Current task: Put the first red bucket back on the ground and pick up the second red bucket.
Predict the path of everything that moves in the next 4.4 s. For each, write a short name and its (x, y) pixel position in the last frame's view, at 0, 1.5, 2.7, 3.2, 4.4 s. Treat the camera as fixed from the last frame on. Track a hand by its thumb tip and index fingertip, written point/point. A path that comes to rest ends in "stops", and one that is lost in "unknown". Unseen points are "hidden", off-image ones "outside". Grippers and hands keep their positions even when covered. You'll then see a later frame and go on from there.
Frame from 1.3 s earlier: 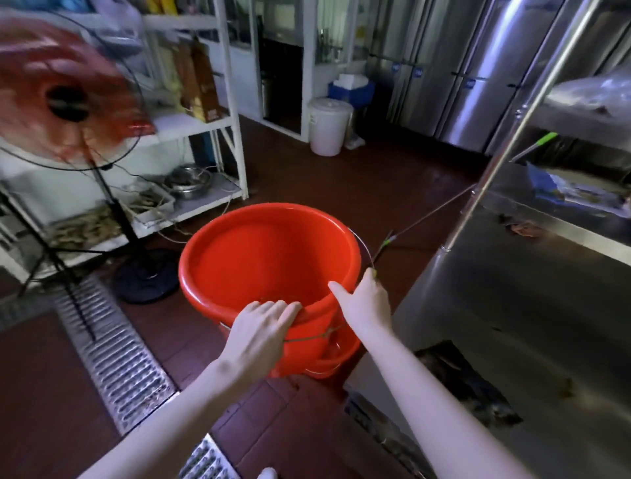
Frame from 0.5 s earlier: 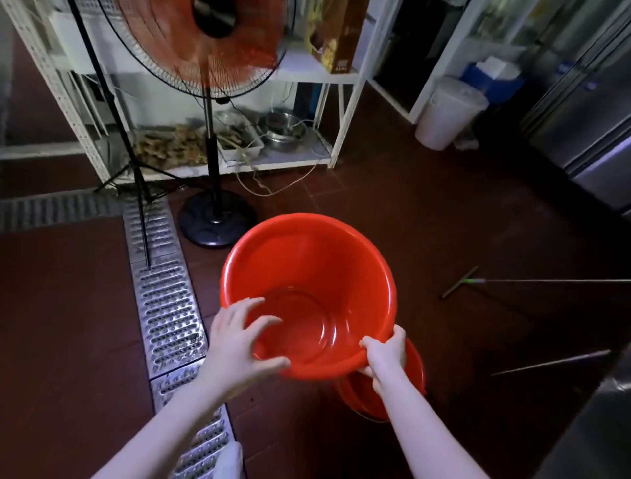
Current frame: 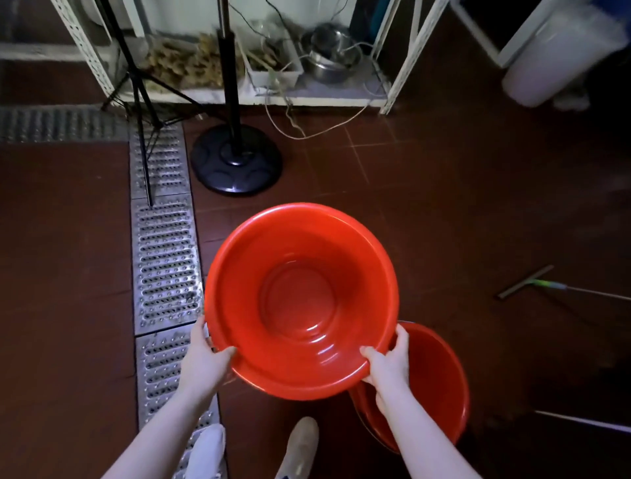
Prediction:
red plastic bucket: (301, 299) (326, 310) stops
red plastic bucket: (426, 385) (426, 385) (467, 351) outside outside
left hand: (236, 352)/(210, 314) (331, 372)/(332, 359) (418, 364)/(420, 332) outside unknown
right hand: (362, 349)/(389, 322) (404, 397)/(419, 394) (530, 448)/(556, 447) unknown

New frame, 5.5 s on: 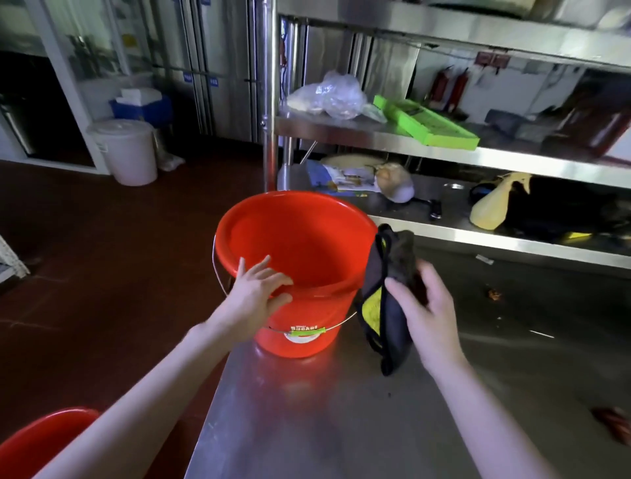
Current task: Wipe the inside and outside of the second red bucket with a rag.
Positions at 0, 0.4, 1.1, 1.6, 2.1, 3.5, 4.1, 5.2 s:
red plastic bucket: (298, 269) (319, 274) (315, 271) (313, 278) (307, 280) (303, 282) (305, 283) (312, 284)
dark gray and yellow rag: (386, 294) (355, 321) (328, 324) (369, 307) (369, 304) (351, 322) (377, 294) (381, 321)
left hand: (288, 293)/(288, 278) (286, 294)/(281, 273) (301, 321)/(297, 303) (277, 302)/(275, 291) (306, 322)/(295, 306) (273, 322)/(266, 311) (264, 309)/(267, 292) (290, 321)/(279, 303)
right hand: (389, 281)/(393, 263) (350, 283)/(356, 290) (331, 291)/(331, 303) (370, 280)/(368, 291) (368, 280)/(366, 288) (338, 306)/(336, 312) (374, 281)/(371, 293) (336, 305)/(341, 320)

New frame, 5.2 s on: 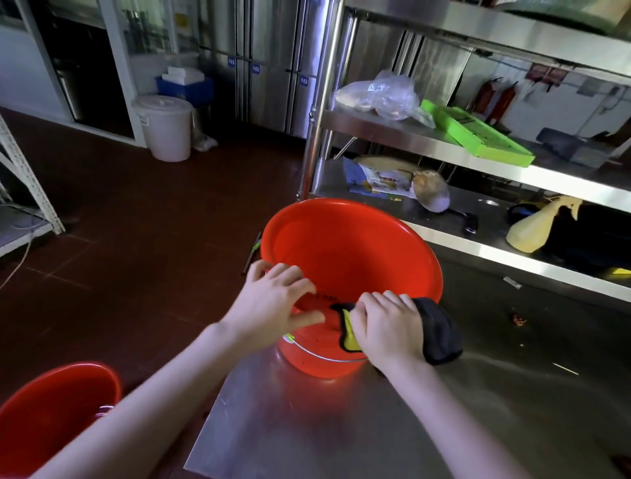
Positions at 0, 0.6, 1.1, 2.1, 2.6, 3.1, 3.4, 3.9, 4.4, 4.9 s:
red plastic bucket: (345, 281) (344, 278) (352, 281) (345, 295) (321, 297) (325, 300) (333, 287) (344, 282) (339, 277) (341, 282)
dark gray and yellow rag: (404, 329) (406, 331) (413, 317) (383, 393) (325, 369) (333, 364) (339, 361) (321, 342) (319, 305) (323, 300)
left hand: (322, 314)/(310, 294) (332, 322)/(323, 310) (319, 310)/(313, 296) (257, 282)/(251, 228) (236, 312)/(242, 281) (246, 321)/(244, 295) (252, 321)/(244, 298) (276, 332)/(262, 310) stops
right hand: (367, 305)/(369, 321) (354, 303)/(356, 323) (403, 297)/(401, 316) (289, 384)/(306, 362) (308, 404)/(307, 378) (309, 389)/(314, 361) (320, 397)/(324, 372) (298, 340)/(309, 320) (304, 303)/(312, 288) (307, 293)/(317, 283)

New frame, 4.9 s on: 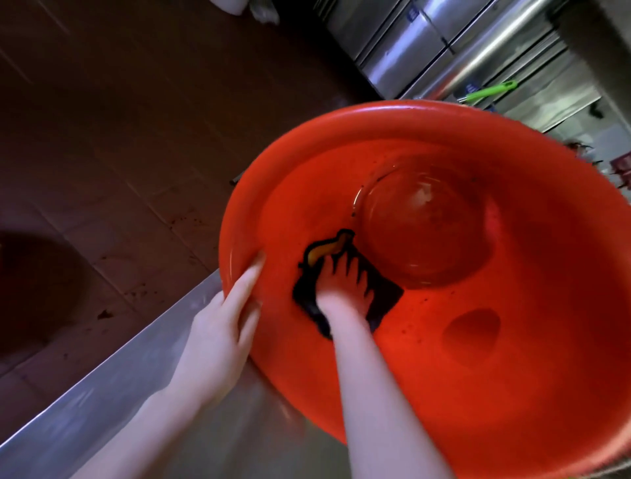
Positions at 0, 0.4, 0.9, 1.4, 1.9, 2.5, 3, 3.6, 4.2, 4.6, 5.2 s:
red plastic bucket: (429, 291) (437, 302) (471, 359) (450, 330) (447, 321) (451, 339) (444, 315) (444, 310) (450, 321) (441, 303) (455, 337)
dark gray and yellow rag: (343, 283) (328, 331) (329, 394) (350, 313) (364, 291) (333, 373) (356, 300) (359, 282) (328, 348) (359, 285) (366, 289)
left hand: (257, 305)/(262, 257) (255, 304)/(264, 254) (289, 311)/(309, 265) (287, 314)/(295, 270) (278, 301)/(297, 272) (279, 320)/(290, 277) (280, 318)/(289, 271) (276, 315)/(295, 277) (280, 311)/(292, 266) (282, 304)/(292, 262) (299, 334)/(301, 282)
right hand: (329, 261)/(346, 255) (305, 314)/(325, 287) (296, 369)/(320, 334) (332, 294)/(350, 278) (354, 267)/(369, 264) (304, 346)/(316, 329) (338, 279)/(357, 266) (343, 262)/(356, 250) (298, 329)/(320, 298) (342, 265)/(356, 254) (347, 274)/(356, 257)

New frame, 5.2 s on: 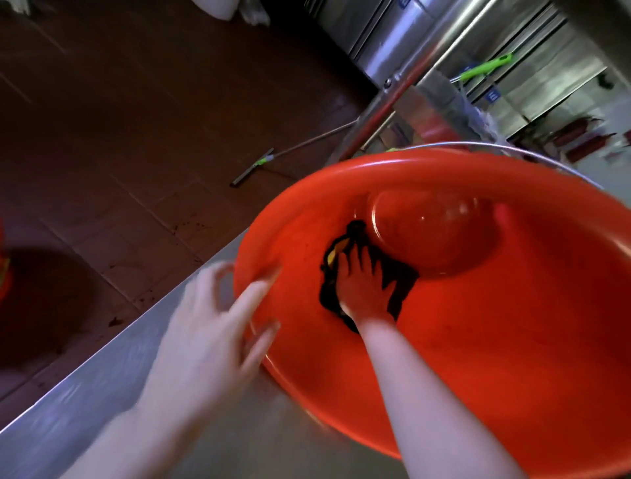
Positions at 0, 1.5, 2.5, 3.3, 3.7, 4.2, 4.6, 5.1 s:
red plastic bucket: (442, 311) (428, 263) (440, 281) (417, 272) (414, 267) (402, 240) (403, 251) (438, 292)
dark gray and yellow rag: (363, 277) (358, 267) (365, 277) (351, 265) (321, 314) (317, 270) (335, 259) (374, 294)
left hand: (282, 318)/(282, 267) (286, 349)/(268, 300) (275, 322)/(275, 302) (235, 268)/(234, 220) (256, 296)/(255, 239) (257, 288)/(256, 249) (259, 295)/(260, 259) (257, 257)/(292, 194)
right hand: (342, 262)/(351, 245) (332, 246)/(346, 237) (343, 257)/(359, 246) (324, 246)/(339, 229) (284, 296)/(303, 266) (288, 255)/(308, 233) (312, 238)/(324, 223) (342, 278)/(353, 258)

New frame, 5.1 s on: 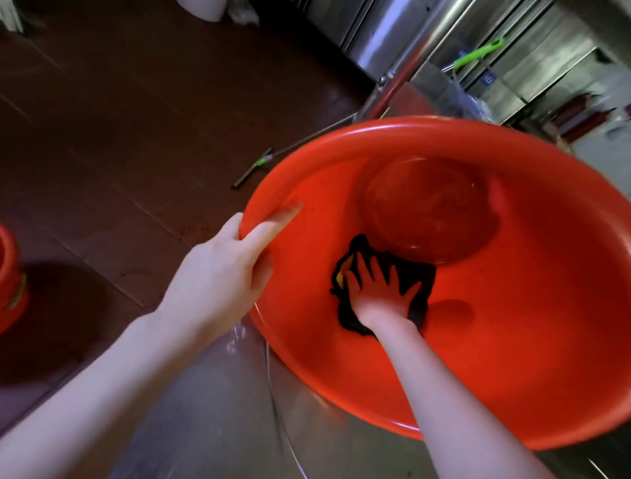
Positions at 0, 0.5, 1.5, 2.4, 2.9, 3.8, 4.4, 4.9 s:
red plastic bucket: (442, 281) (415, 246) (441, 261) (415, 260) (433, 298) (489, 283) (487, 228) (471, 181)
dark gray and yellow rag: (381, 286) (319, 307) (328, 281) (349, 273) (332, 332) (332, 329) (415, 303) (430, 194)
left hand: (268, 259)/(298, 198) (259, 296)/(262, 258) (289, 309)/(268, 261) (288, 333)/(260, 281) (260, 295)/(258, 254) (276, 245)/(297, 194) (353, 82)/(427, 41) (341, 36)/outside
right hand: (349, 273)/(359, 253) (286, 289)/(297, 255) (305, 258)/(325, 234) (324, 252)/(338, 236) (299, 313)/(317, 282) (326, 303)/(332, 269) (452, 276)/(452, 234) (457, 173)/(458, 138)

